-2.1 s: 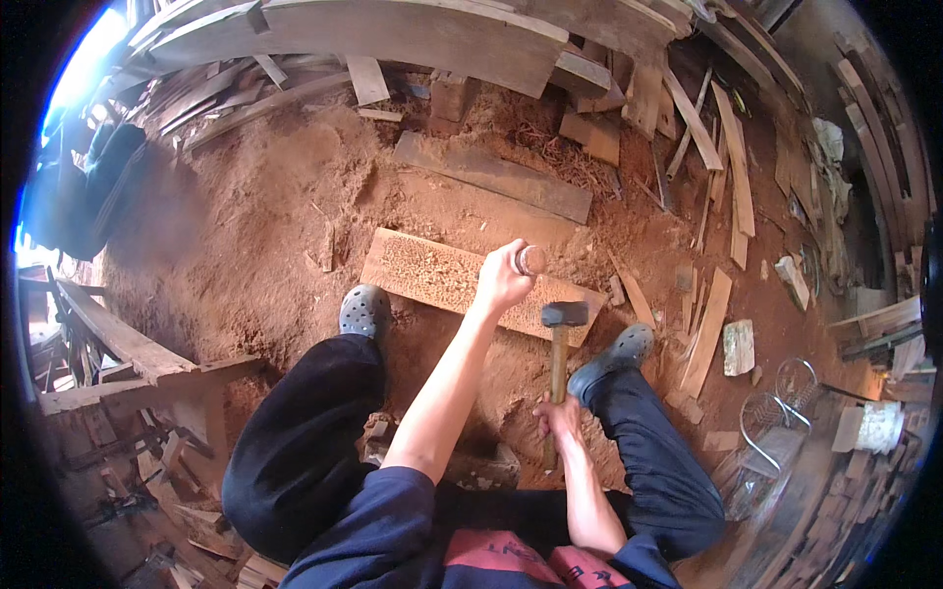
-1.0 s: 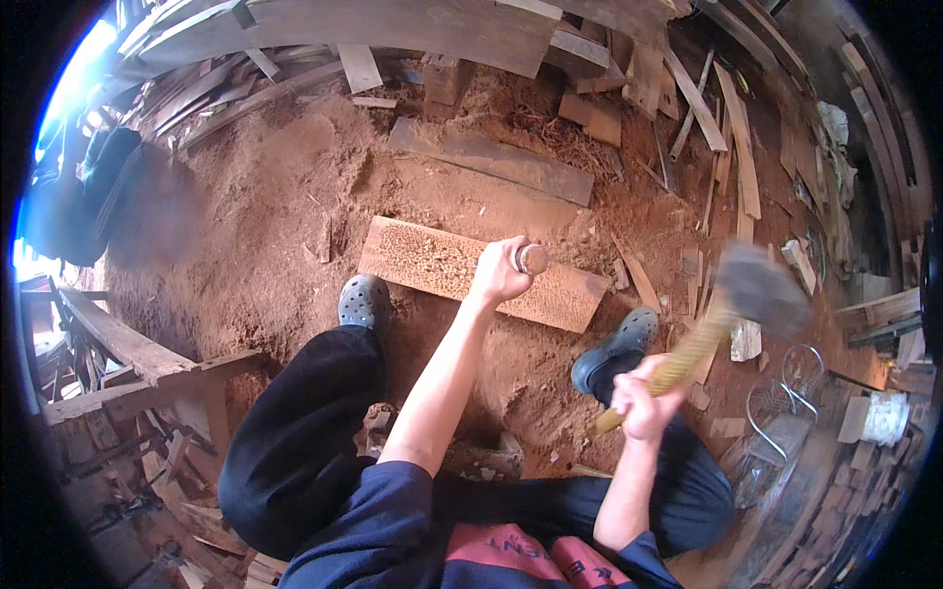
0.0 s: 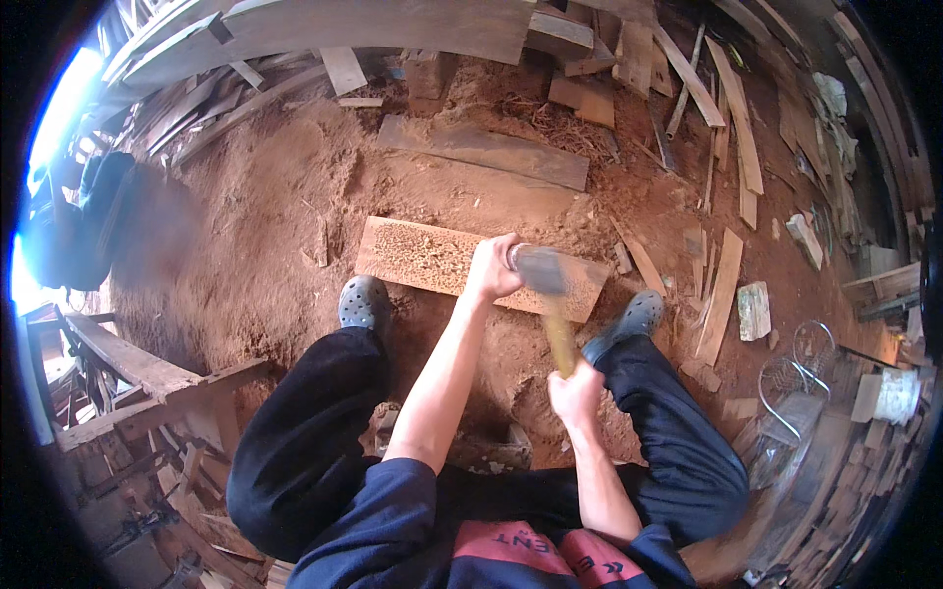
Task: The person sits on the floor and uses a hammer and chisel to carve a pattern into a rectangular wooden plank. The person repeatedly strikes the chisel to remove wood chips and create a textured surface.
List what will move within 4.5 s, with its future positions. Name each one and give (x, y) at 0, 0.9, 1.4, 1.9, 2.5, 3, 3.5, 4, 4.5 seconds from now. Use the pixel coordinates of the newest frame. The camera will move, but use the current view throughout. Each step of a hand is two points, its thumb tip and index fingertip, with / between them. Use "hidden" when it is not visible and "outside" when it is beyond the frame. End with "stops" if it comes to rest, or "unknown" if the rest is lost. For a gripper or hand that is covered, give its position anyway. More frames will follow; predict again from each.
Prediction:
wooden-handled metal hammer: (553, 309) (724, 331) (576, 308) (561, 329) (557, 335) (560, 331) (556, 334) (557, 323) (554, 323)
chisel with round wooden handle: (513, 258) (516, 265) (517, 265) (518, 264) (468, 239) (449, 220) (478, 251) (495, 259) (512, 261)
left hand: (529, 262)/(524, 252) (522, 266)/(517, 258) (523, 268)/(517, 260) (518, 268)/(516, 260) (490, 245)/(482, 241) (474, 227)/(466, 223) (492, 251)/(485, 243) (504, 258)/(500, 254) (526, 260)/(517, 253)
right hand: (560, 370)/(564, 364) (627, 361)/(649, 363) (558, 372)/(565, 370) (550, 387)/(552, 389) (540, 387)/(540, 395) (543, 387)/(544, 392) (537, 389)/(538, 394) (539, 378)/(538, 384) (538, 376)/(538, 384)

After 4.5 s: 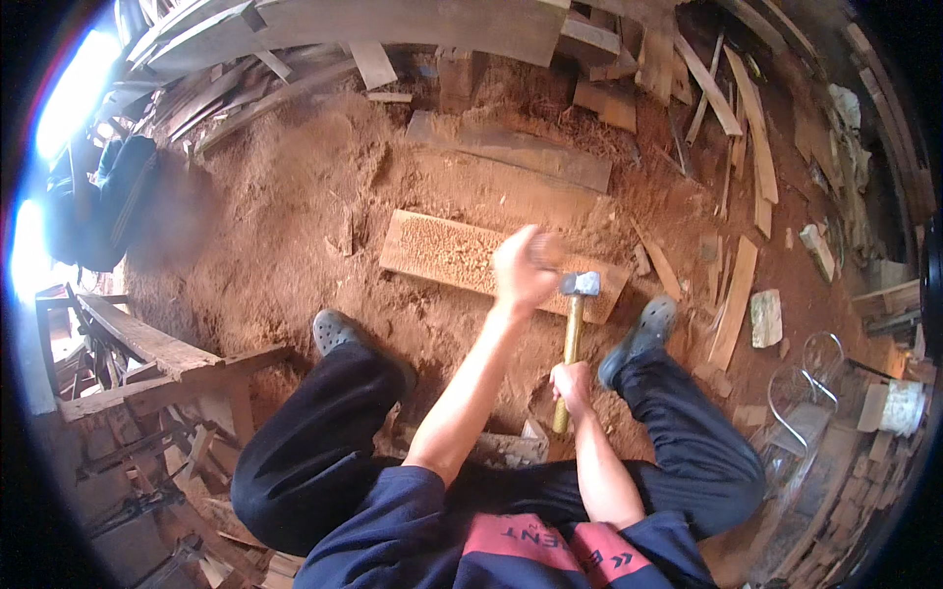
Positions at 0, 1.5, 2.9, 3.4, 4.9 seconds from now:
wooden-handled metal hammer: (575, 320) (573, 316) (646, 286) (621, 266) (522, 294)
chisel with round wooden handle: (542, 252) (457, 247) (466, 256) (462, 258) (458, 261)
left hand: (555, 252)/(548, 244) (492, 251)/(468, 248) (478, 260)/(471, 247) (478, 259)/(469, 254) (479, 267)/(472, 259)
right hand: (557, 371)/(556, 379) (557, 372)/(562, 372) (550, 362)/(570, 360) (576, 344)/(588, 348) (550, 351)/(552, 335)

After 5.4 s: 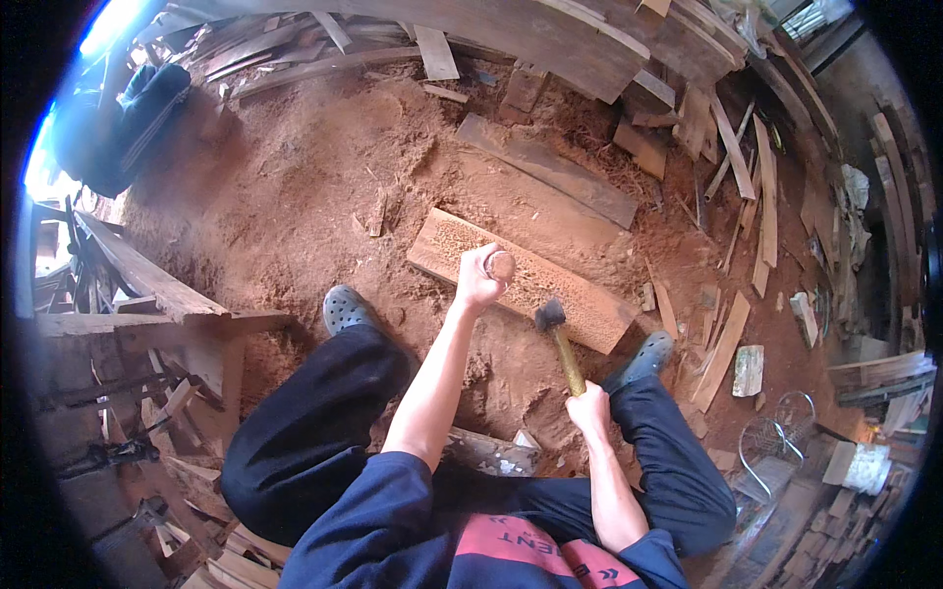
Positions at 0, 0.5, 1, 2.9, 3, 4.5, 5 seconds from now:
wooden-handled metal hammer: (563, 345) (561, 355) (559, 355) (551, 358) (551, 360) (589, 311) (587, 319)
chisel with round wooden handle: (497, 265) (443, 226) (526, 285) (520, 243) (520, 245) (549, 260) (556, 270)
left hand: (510, 272)/(503, 266) (463, 235)/(454, 225) (528, 291)/(532, 277) (548, 253)/(539, 240) (548, 255)/(539, 241) (568, 273)/(561, 261) (572, 281)/(568, 272)
right hand: (575, 397)/(577, 390) (558, 410)/(562, 407) (559, 405)/(558, 411) (542, 415)/(543, 416) (541, 416)/(544, 417) (583, 386)/(597, 375) (572, 391)/(583, 381)

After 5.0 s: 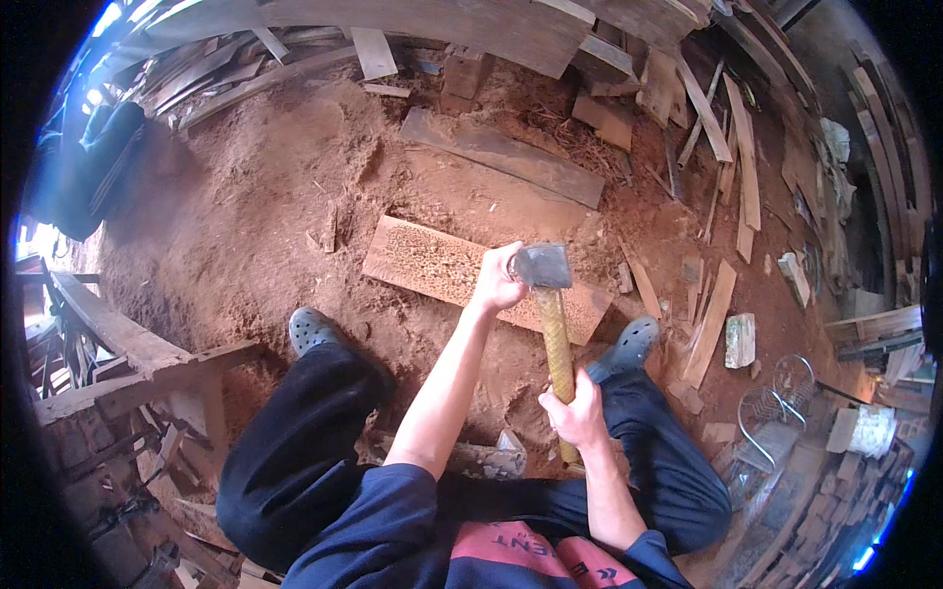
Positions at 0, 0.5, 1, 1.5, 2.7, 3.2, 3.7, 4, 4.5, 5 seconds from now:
wooden-handled metal hammer: (553, 317) (558, 308) (640, 389) (704, 444) (703, 436) (589, 325) (547, 341) (543, 346) (545, 361) (542, 349)
chisel with round wooden handle: (514, 267) (516, 260) (524, 260) (520, 265) (523, 271) (519, 273) (492, 246) (460, 237) (555, 296) (541, 275)
left hand: (532, 276)/(527, 267) (533, 271)/(535, 259) (534, 268)/(531, 260) (532, 274)/(528, 265) (534, 280)/(529, 271) (534, 281)/(527, 270) (514, 264)/(509, 250) (491, 254)/(476, 239) (572, 307)/(567, 288) (562, 281)/(550, 263)
right hand: (543, 395)/(555, 382) (553, 386)/(563, 381) (566, 390)/(579, 391) (587, 388)/(603, 392) (592, 380)/(604, 389) (559, 387)/(566, 386) (537, 402)/(539, 403) (534, 402)/(533, 404) (531, 401)/(532, 407) (532, 392)/(533, 402)

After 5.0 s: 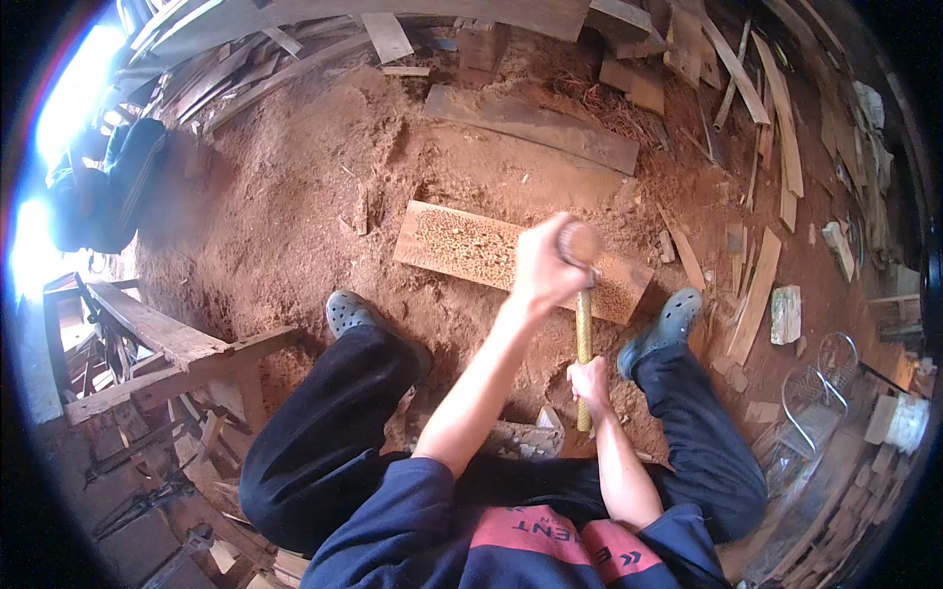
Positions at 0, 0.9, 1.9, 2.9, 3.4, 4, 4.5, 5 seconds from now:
wooden-handled metal hammer: (584, 324) (581, 316) (599, 307) (610, 303) (755, 401) (770, 404) (775, 386) (657, 310)
chisel with round wooden handle: (575, 246) (519, 244) (537, 246) (562, 252) (569, 252) stops
left hand: (597, 251)/(583, 233) (552, 249)/(538, 244) (566, 257)/(554, 247) (575, 266)/(570, 253) stops
right hand: (573, 369)/(575, 378) (574, 370)/(572, 377) (575, 368)/(578, 370) (591, 389)/(603, 383) (640, 385)/(656, 387) (649, 375)/(667, 383) (657, 390)/(673, 397) (634, 375)/(640, 367)

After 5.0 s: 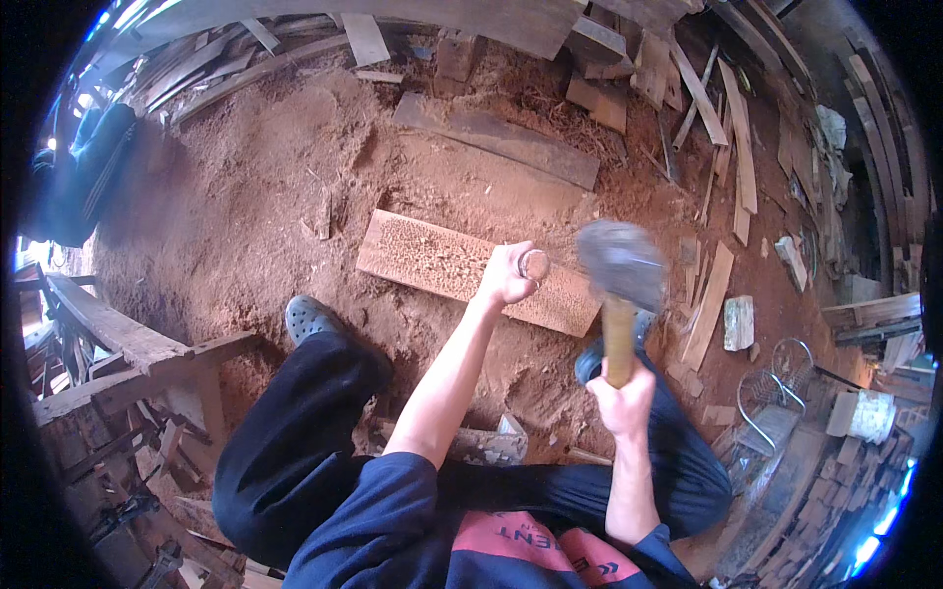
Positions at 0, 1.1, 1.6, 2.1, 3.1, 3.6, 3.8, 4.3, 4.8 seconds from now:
wooden-handled metal hammer: (619, 317) (556, 337) (549, 331) (542, 350) (538, 333) (542, 363) (538, 327) (540, 321) (559, 317)
chisel with round wooden handle: (530, 265) (528, 270) (524, 231) (536, 304) (502, 268) (588, 326) (520, 259) (464, 249) (495, 263)
left hand: (536, 277)/(531, 266) (534, 284)/(531, 271) (532, 256)/(529, 243) (554, 312)/(544, 295) (529, 282)/(528, 275) (590, 331)/(593, 311) (545, 268)/(535, 254) (494, 258)/(476, 258) (512, 274)/(499, 263)
right hand: (598, 378)/(604, 371) (549, 394)/(549, 395) (534, 393)/(535, 397) (532, 386)/(531, 390) (534, 391)/(532, 396) (530, 383)/(532, 391) (529, 383)/(531, 391) (529, 381)/(538, 377) (541, 393)/(550, 391)

